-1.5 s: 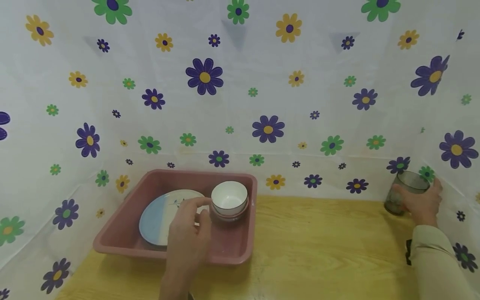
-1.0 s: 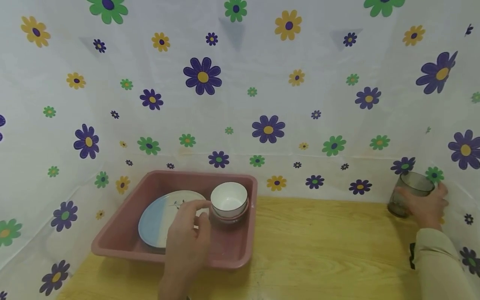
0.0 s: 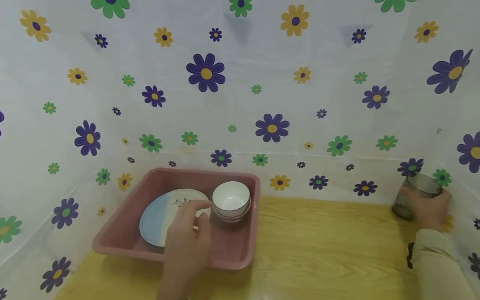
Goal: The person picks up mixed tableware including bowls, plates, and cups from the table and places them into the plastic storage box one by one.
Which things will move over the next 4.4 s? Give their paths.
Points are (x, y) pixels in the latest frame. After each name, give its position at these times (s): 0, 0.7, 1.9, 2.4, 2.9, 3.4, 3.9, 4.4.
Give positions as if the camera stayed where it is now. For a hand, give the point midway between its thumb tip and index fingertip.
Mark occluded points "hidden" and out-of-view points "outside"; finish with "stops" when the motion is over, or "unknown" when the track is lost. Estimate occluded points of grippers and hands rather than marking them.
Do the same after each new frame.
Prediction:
smoky translucent cup: (414, 196) (408, 199) (376, 207) (359, 214) (345, 221) (337, 223) (330, 219) (315, 223)
left hand: (202, 205) (203, 205) (206, 205) (208, 208) (212, 209) (220, 211) (228, 213) (246, 220)
right hand: (405, 185) (398, 188) (366, 198) (347, 204) (334, 210) (326, 212) (319, 208) (305, 213)

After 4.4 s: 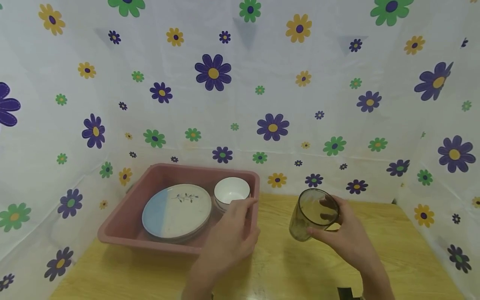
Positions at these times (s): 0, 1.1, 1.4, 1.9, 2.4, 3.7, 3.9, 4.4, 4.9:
smoky translucent cup: (313, 215) (294, 231) (290, 234) (289, 234) (283, 227) (248, 205) (245, 203) (233, 196) (227, 193)
left hand: (249, 211) (276, 226) (273, 228) (273, 228) (270, 225) (240, 205) (238, 204) (226, 196) (219, 193)
right hand: (304, 206) (282, 225) (278, 228) (278, 228) (277, 223) (250, 208) (249, 208) (243, 214) (237, 220)

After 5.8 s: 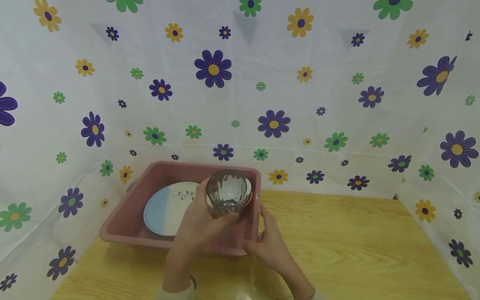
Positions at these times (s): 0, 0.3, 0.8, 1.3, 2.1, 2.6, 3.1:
smoky translucent cup: (227, 193) (228, 199) (229, 211) (230, 215) (228, 217) stops
left hand: (219, 193) (219, 198) (220, 206) (220, 209) (218, 210) stops

